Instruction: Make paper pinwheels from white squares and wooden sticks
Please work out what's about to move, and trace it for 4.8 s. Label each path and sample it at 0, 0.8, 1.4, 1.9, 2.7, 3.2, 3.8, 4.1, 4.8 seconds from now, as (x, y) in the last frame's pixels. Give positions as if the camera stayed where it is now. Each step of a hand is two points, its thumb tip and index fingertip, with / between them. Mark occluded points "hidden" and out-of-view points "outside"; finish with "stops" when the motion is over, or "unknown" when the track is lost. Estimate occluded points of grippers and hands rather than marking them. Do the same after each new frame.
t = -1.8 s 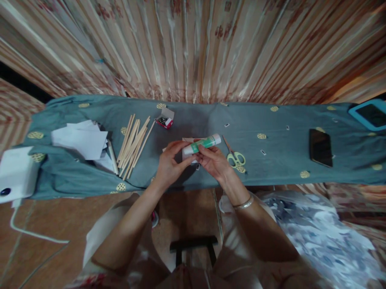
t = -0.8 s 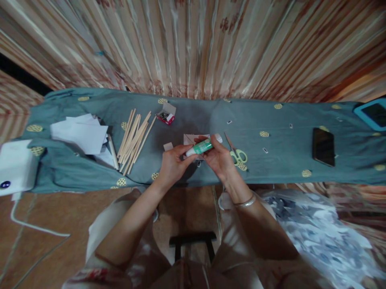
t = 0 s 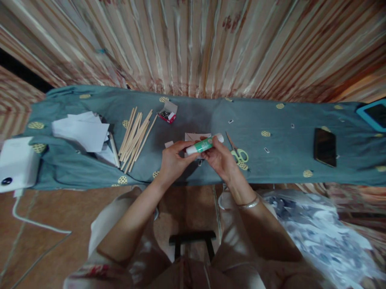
green and white glue stick: (204, 144) (210, 132) (201, 133) (205, 133) (203, 132) (224, 131) (212, 138) (205, 139) (199, 143)
white glue stick cap: (169, 144) (169, 144) (169, 144) (169, 144) (169, 144) (169, 144) (180, 148) (182, 148) (182, 150)
left hand: (201, 154)/(197, 145) (202, 166)/(204, 157) (201, 166)/(203, 158) (202, 166)/(203, 157) (202, 166)/(203, 157) (195, 160)/(197, 149) (183, 152)/(182, 142) (187, 153)/(185, 142) (186, 153)/(186, 145)
right hand: (209, 139)/(203, 141) (201, 140)/(206, 140) (195, 142)/(199, 140) (197, 141)/(202, 139) (196, 140)/(200, 138) (219, 131)/(220, 134) (213, 135)/(212, 136) (207, 138)/(209, 139) (197, 142)/(200, 142)

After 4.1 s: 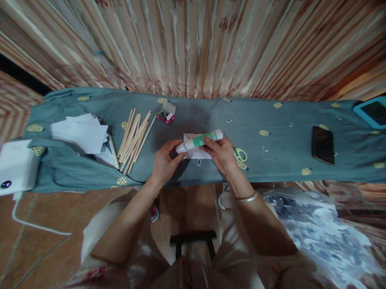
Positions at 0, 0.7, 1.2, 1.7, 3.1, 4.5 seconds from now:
green and white glue stick: (204, 139) (198, 143) (180, 141) (167, 140) stops
white glue stick cap: (180, 149) (181, 150) (166, 151) (155, 147) stops
white paper pinwheel: (197, 149) (197, 149) (195, 148) (198, 146) (204, 158) (205, 157)
left hand: (185, 153)/(183, 143) (184, 153)/(185, 145) (176, 149)/(173, 142) (188, 157)/(187, 147) (202, 174)/(203, 171) (202, 172)/(205, 169)
right hand: (205, 138)/(207, 139) (196, 142)/(199, 142) (196, 145)/(196, 143) (206, 159)/(201, 157) (207, 165)/(206, 167) (207, 162)/(206, 163)

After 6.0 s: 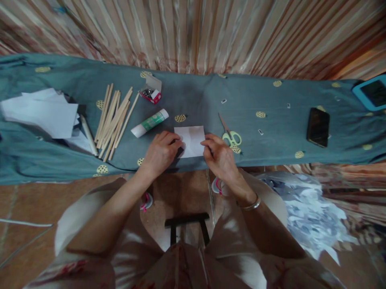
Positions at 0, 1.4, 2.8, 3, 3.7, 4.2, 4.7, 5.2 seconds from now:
left hand: (180, 146)/(183, 146) (189, 161)/(191, 158) (188, 159)/(191, 157) (189, 159)/(191, 157) (181, 157)/(185, 156) (180, 146)/(184, 146) (184, 144)/(186, 146) (184, 144)/(186, 147)
right hand: (208, 148)/(200, 145) (196, 152)/(193, 154) (193, 152)/(190, 151) (193, 152)/(189, 151) (196, 156)/(187, 152) (194, 156)/(188, 151) (193, 153)/(189, 150) (194, 152)/(190, 146)

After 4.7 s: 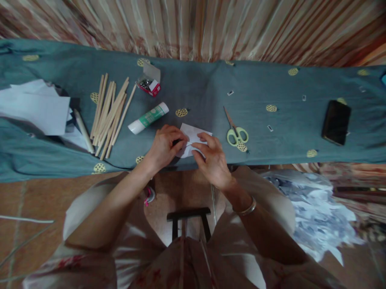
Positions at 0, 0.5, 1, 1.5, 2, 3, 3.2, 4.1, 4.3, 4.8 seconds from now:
left hand: (185, 141)/(187, 143) (185, 142)/(188, 144) (185, 142)/(188, 144) (185, 142)/(188, 143) (187, 146)/(189, 147) (191, 155)/(192, 148) (192, 157)/(192, 148) (190, 160)/(190, 157) (188, 159)/(189, 157) (187, 163)/(188, 162)
right hand: (195, 151)/(190, 147) (196, 150)/(192, 143) (195, 151)/(189, 146) (194, 151)/(188, 146) (193, 155)/(184, 147) (208, 141)/(210, 131) (208, 140)/(208, 136) (210, 150)/(208, 153) (210, 153)/(203, 148) (195, 157)/(193, 154)

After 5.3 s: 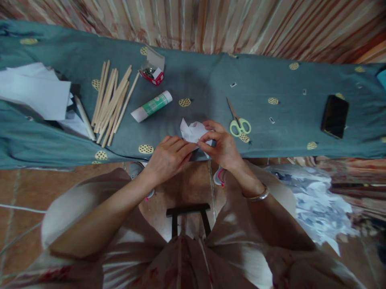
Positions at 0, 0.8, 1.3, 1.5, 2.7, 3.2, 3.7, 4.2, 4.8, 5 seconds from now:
white paper pinwheel: (194, 135) (194, 134) (194, 134) (194, 134) (194, 134) (195, 133) (194, 132) (191, 129) stops
left hand: (191, 152)/(195, 148) (191, 152)/(195, 149) (192, 152)/(196, 149) (192, 152)/(195, 149) (192, 152)/(194, 149) (190, 148)/(192, 145) (180, 131)/(180, 126) (187, 126)/(188, 122) (187, 133)/(185, 124) (187, 133)/(185, 122)
right hand: (200, 143)/(199, 145) (200, 141)/(198, 145) (197, 141)/(198, 144) (198, 140)/(198, 144) (196, 150)/(190, 144) (196, 150)/(189, 142) (198, 143)/(191, 142) (196, 139)/(187, 136) (194, 146)/(184, 131) (195, 146)/(184, 132)

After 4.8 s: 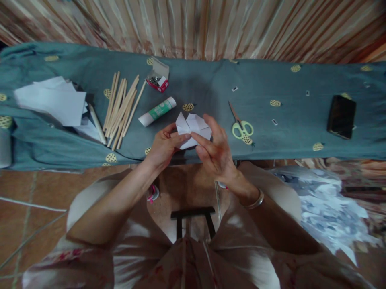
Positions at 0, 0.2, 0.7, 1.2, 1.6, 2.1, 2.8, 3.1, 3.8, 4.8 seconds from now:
white paper pinwheel: (192, 131) (193, 132) (193, 131) (193, 131) (193, 132) (192, 133) (191, 133) (192, 129) (197, 140) (197, 140)
left hand: (191, 136)/(188, 128) (190, 136)/(189, 126) (192, 135)/(183, 113) (194, 136)/(186, 112) (196, 135)/(186, 114) (196, 135)/(187, 115) (195, 134)/(188, 115) (192, 131)/(184, 110) (200, 143)/(192, 117) (200, 143)/(198, 143)
right hand: (197, 148)/(188, 134) (198, 148)/(188, 135) (209, 124)/(205, 130) (200, 128)/(201, 131) (196, 130)/(198, 132) (196, 131)/(196, 132) (196, 131)/(198, 132) (200, 127)/(209, 117) (195, 142)/(198, 122) (196, 140)/(198, 129)

